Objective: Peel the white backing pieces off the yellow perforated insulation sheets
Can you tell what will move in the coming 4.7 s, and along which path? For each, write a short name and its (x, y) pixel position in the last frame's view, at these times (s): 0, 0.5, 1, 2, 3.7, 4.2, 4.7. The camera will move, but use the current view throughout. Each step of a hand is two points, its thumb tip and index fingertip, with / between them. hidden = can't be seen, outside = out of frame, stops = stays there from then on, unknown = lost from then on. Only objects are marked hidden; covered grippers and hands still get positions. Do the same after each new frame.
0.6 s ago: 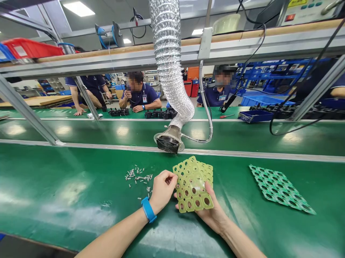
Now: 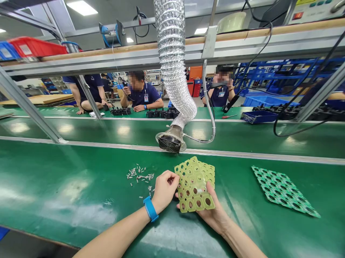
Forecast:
left hand: (177, 176)/(178, 183) (179, 177)/(179, 182) (178, 173)/(179, 179) (179, 176)/(179, 183) (145, 168)/(145, 169) unknown
right hand: (204, 180)/(186, 179) (205, 179)/(186, 178) (207, 178)/(183, 178) (206, 178)/(184, 177) (206, 176)/(185, 177) (211, 176)/(181, 178) (213, 177)/(182, 181)

